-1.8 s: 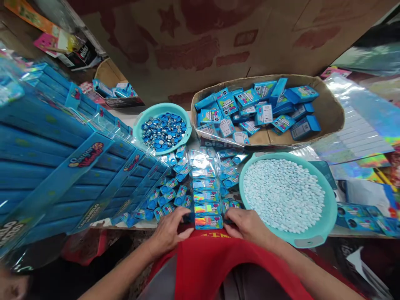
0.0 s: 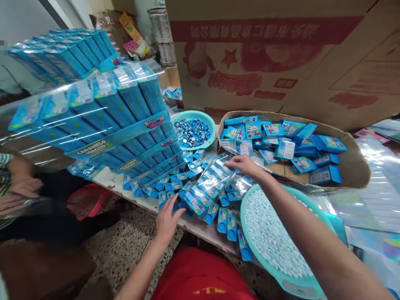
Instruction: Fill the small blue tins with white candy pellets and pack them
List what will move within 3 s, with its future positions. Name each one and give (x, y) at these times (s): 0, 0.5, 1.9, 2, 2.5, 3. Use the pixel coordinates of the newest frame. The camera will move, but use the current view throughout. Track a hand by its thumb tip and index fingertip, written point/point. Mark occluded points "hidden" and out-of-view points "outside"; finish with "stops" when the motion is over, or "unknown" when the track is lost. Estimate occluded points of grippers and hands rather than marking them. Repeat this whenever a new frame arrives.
plastic-wrapped tray of blue tins: (208, 186) (208, 186) (211, 188) (211, 188) (212, 197) (69, 154)
left hand: (183, 206)/(181, 199) (194, 207)/(194, 216) (191, 201)/(185, 213) (191, 202)/(186, 213) (170, 212)/(173, 226) unknown
right hand: (225, 163)/(231, 168) (226, 159)/(231, 166) (224, 162)/(233, 167) (225, 162)/(233, 166) (233, 157)/(241, 167) unknown

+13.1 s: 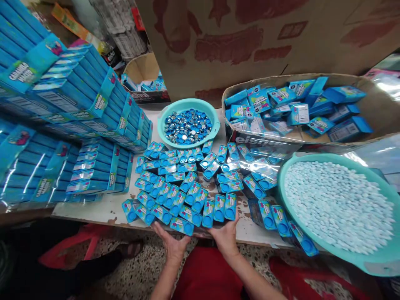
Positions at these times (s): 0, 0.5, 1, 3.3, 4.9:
cluster of small blue tins: (181, 203) (152, 199) (159, 194) stops
bunch of several blue tins: (281, 222) (281, 222) (281, 222) hidden (271, 212)
left hand: (190, 229)/(154, 221) (166, 211)/(129, 213) (207, 240)/(186, 220) outside (284, 219)/(256, 190)

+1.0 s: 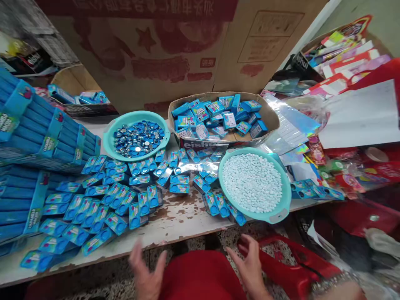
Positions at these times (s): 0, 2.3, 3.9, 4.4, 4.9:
bunch of several blue tins: (223, 207) hidden (208, 203) (189, 220) (179, 214)
bunch of open blue tins: (314, 191) (314, 191) (308, 189) (294, 191) (195, 200)
left hand: (164, 246)/(142, 234) (290, 195)/(283, 174) (216, 205)/(197, 188) (190, 229)/(184, 210) (188, 219)/(182, 205)
right hand: (229, 245)/(239, 234) (346, 196)/(359, 186) (308, 185)/(318, 185) (300, 204)/(296, 176) (199, 208)/(188, 188)

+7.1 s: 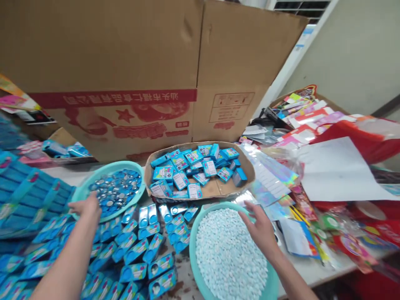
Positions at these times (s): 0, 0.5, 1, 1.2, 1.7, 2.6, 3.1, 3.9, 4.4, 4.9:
small blue tin with round opening: (239, 177) (238, 165) (288, 202) (303, 254) (290, 283) (275, 268) (307, 291) (263, 256) (255, 256) (254, 249)
handful of white candy pellets: hidden hidden hidden hidden hidden hidden hidden (240, 242) (254, 244) (258, 244)
right hand: (241, 208)/(242, 200) (235, 165)/(235, 165) (307, 213)/(296, 198) (321, 261)/(304, 243) (303, 290)/(293, 274) (282, 265)/(277, 252) (322, 287)/(313, 277) (270, 267)/(270, 255) (259, 262)/(260, 251) (258, 256)/(259, 245)

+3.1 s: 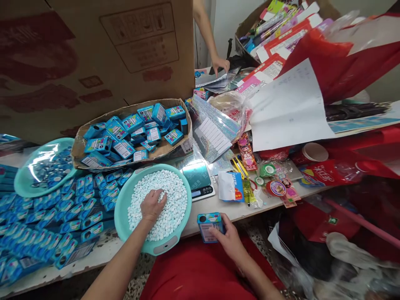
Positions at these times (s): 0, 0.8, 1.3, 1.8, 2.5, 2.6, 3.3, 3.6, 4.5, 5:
small blue tin with round opening: (210, 227) (154, 216) (145, 216) (149, 208) (143, 212) (143, 210) (155, 217) (158, 210) (147, 214) (143, 209)
handful of white candy pellets: hidden (134, 202) (128, 205) (135, 204) (128, 208) (127, 206) (147, 198) (153, 195) (130, 206) (128, 204)
left hand: (164, 192)/(163, 191) (130, 188)/(136, 194) (126, 189)/(132, 191) (132, 185)/(137, 188) (127, 188)/(134, 189) (126, 188)/(134, 189) (175, 187)/(174, 184) (161, 193)/(158, 193) (124, 186)/(130, 196) (121, 185)/(129, 195)
right hand: (209, 226)/(211, 219) (153, 219)/(162, 209) (145, 216)/(150, 208) (149, 212)/(152, 203) (143, 216)/(147, 204) (142, 214)/(146, 203) (156, 225)/(161, 212) (158, 218)/(163, 206) (148, 217)/(148, 207) (145, 212)/(147, 203)

